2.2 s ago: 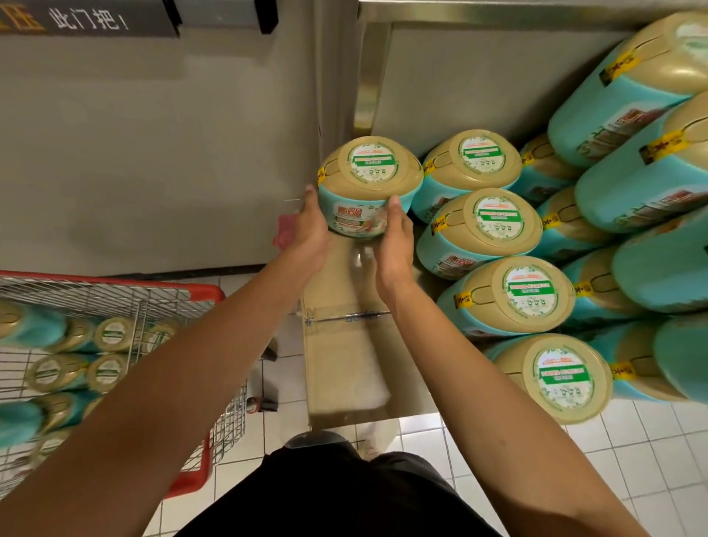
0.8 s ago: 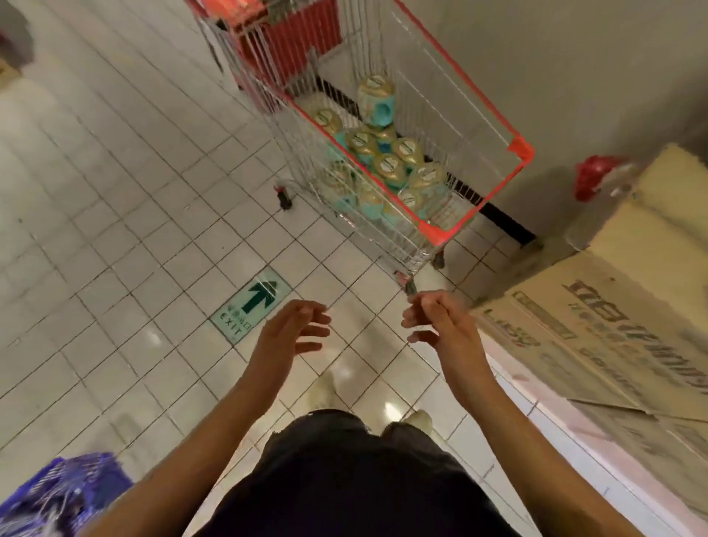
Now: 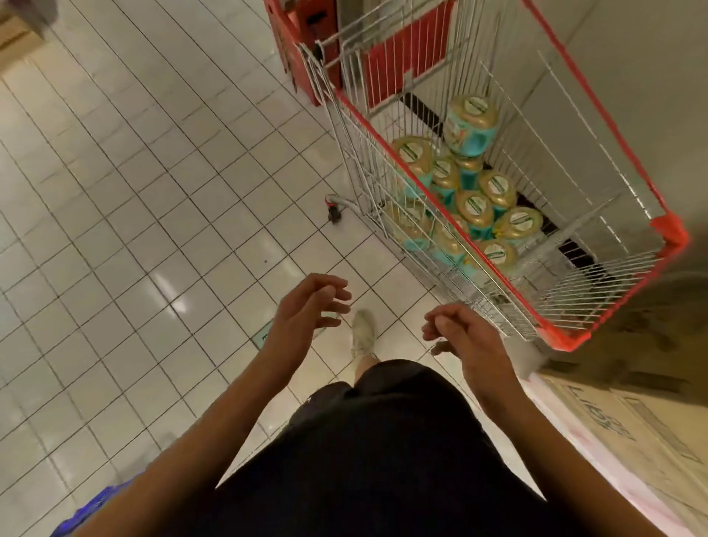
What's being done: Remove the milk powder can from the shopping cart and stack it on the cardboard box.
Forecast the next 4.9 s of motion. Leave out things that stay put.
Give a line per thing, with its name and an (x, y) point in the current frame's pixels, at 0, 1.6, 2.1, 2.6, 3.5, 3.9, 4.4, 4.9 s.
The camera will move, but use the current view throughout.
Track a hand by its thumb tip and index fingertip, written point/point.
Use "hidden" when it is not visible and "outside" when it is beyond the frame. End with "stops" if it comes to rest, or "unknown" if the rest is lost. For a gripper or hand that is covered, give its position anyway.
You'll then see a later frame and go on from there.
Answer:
teal can with gold lid: (412, 164) (409, 167) (407, 165) (457, 123) (510, 313) (615, 450) outside outside
left hand: (326, 289)/(344, 289) (388, 157)/(392, 168) (402, 156)/(407, 173) (438, 107)/(454, 125) (518, 243)/(513, 280) (602, 365)/(613, 411) outside outside
right hand: (440, 321)/(427, 319) (423, 190)/(431, 182) (413, 180)/(419, 175) (453, 137)/(465, 112) (529, 323)/(538, 314) (669, 507)/(694, 507) outside outside

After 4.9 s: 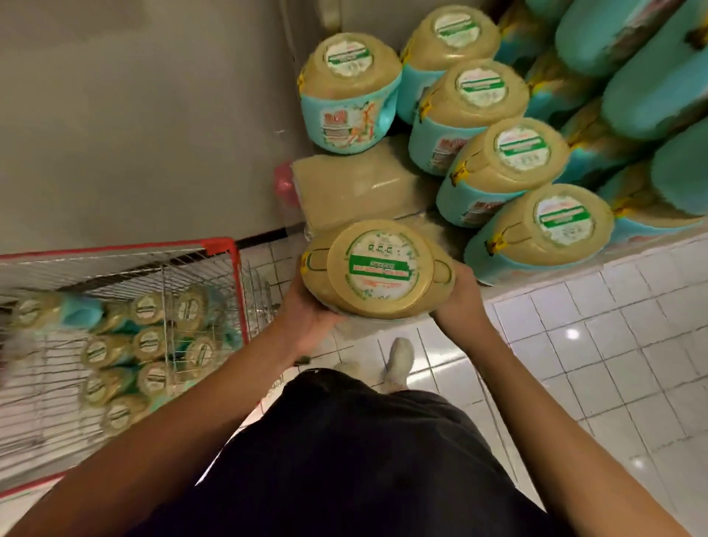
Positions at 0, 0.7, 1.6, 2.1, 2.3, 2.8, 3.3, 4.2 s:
teal can with gold lid: (377, 269) (371, 228) (374, 153) (370, 146) (364, 152) stops
left hand: (318, 267)/(345, 255) (313, 237)/(331, 231) (311, 166)/(327, 168) (310, 164)/(324, 159) (319, 193)/(325, 195) (310, 329)/(323, 322) outside outside
right hand: (406, 284)/(403, 278) (405, 222)/(399, 204) (361, 183)/(389, 162) (357, 189)/(385, 162) (366, 211)/(390, 181) (388, 296)/(380, 281) (312, 519)/(300, 519) outside

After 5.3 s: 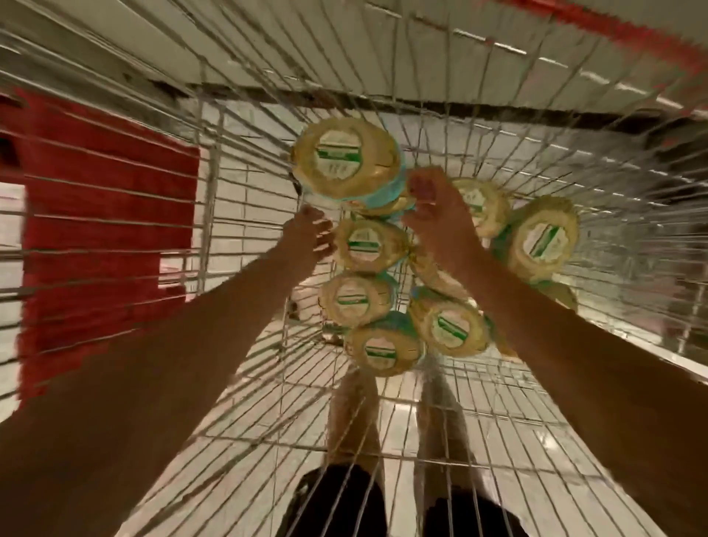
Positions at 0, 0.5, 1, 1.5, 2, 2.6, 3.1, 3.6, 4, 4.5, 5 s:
teal can with gold lid: (347, 161) (343, 166) (446, 289) hidden hidden hidden hidden hidden hidden hidden hidden
left hand: (323, 216)/(328, 221) (320, 181)/(336, 183) (278, 245)/(375, 247) unknown
right hand: (407, 225)/(407, 188) (380, 197)/(380, 159) (580, 390)/(563, 281) unknown

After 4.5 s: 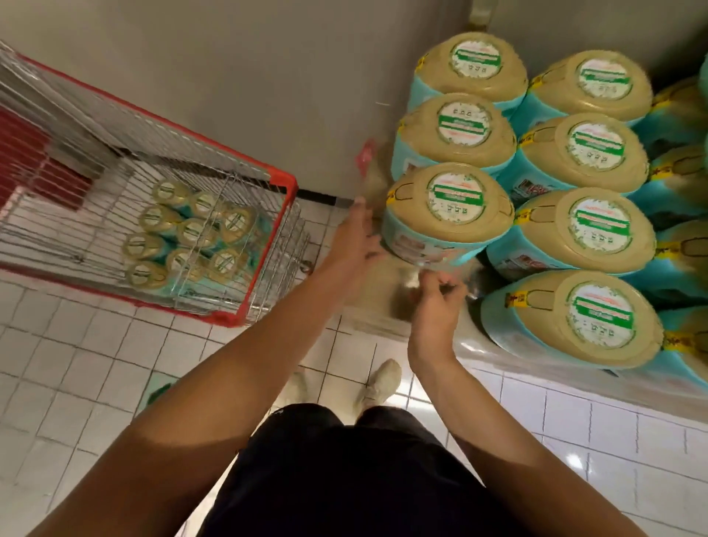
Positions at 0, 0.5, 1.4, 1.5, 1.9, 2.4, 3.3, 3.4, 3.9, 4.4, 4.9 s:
teal can with gold lid: (159, 219) (159, 219) (159, 219) (159, 219) (159, 219) (159, 219) (108, 191) (88, 171) (4, 134) outside outside
left hand: (363, 201)/(382, 211) (38, 365)/(79, 356) outside outside (42, 186)/(51, 191) (134, 216)/(136, 219) (92, 169)/(105, 183) (63, 154)/(72, 163) (1, 151)/(53, 161) outside outside
right hand: (422, 276)/(431, 273) (146, 314)/(132, 325) outside outside (73, 197)/(66, 189) (163, 233)/(182, 213) (105, 212)/(132, 182) (80, 195)/(114, 163) outside/(1, 128) outside outside

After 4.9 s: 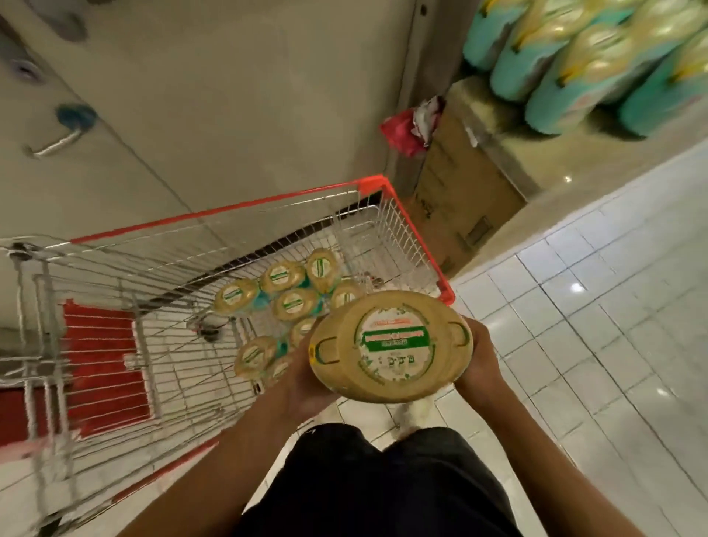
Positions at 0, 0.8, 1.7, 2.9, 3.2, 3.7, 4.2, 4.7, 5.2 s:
teal can with gold lid: (389, 345) (619, 208) (619, 113) hidden hidden hidden hidden hidden hidden
teal can with gold lid: (257, 357) (257, 357) (257, 357) (257, 357) (257, 357) (257, 357) (257, 357) (256, 357) (220, 316)
left hand: (353, 332)/(373, 334) (542, 202)/(558, 206) (540, 149)/(560, 138) (423, 422)/(436, 400) (334, 403)/(348, 385) (227, 346)/(242, 342) (249, 374)/(244, 371) (241, 369)/(253, 357) (209, 336)/(226, 320)
right hand: (420, 339)/(416, 344) (654, 206)/(645, 186) (635, 138)/(628, 117) (480, 344)/(479, 347) (396, 340)/(392, 341) (279, 323)/(275, 322) (279, 336)/(270, 328) (282, 354)/(269, 344) (243, 316)/(232, 307)

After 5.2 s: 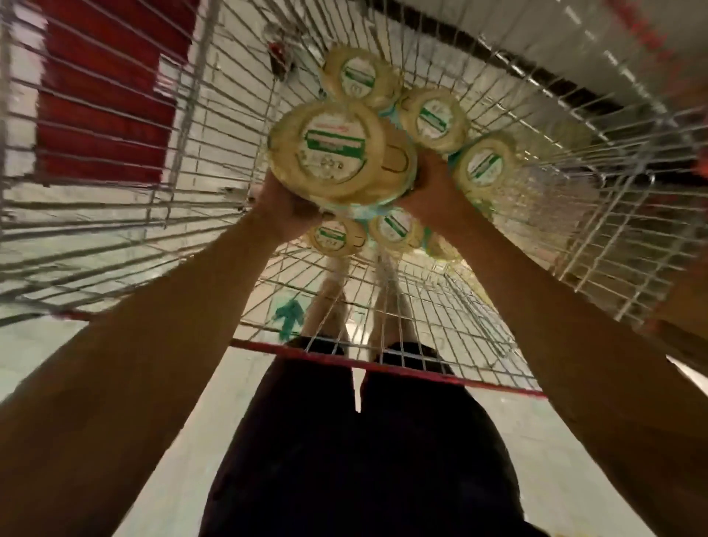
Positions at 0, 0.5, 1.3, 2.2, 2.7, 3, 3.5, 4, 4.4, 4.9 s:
teal can with gold lid: (342, 155) (684, 440) outside hidden hidden hidden hidden hidden hidden hidden
left hand: (300, 153)/(340, 158) (524, 285)/(622, 333) outside outside unknown
right hand: (372, 194)/(372, 167) (706, 506)/(702, 491) outside unknown

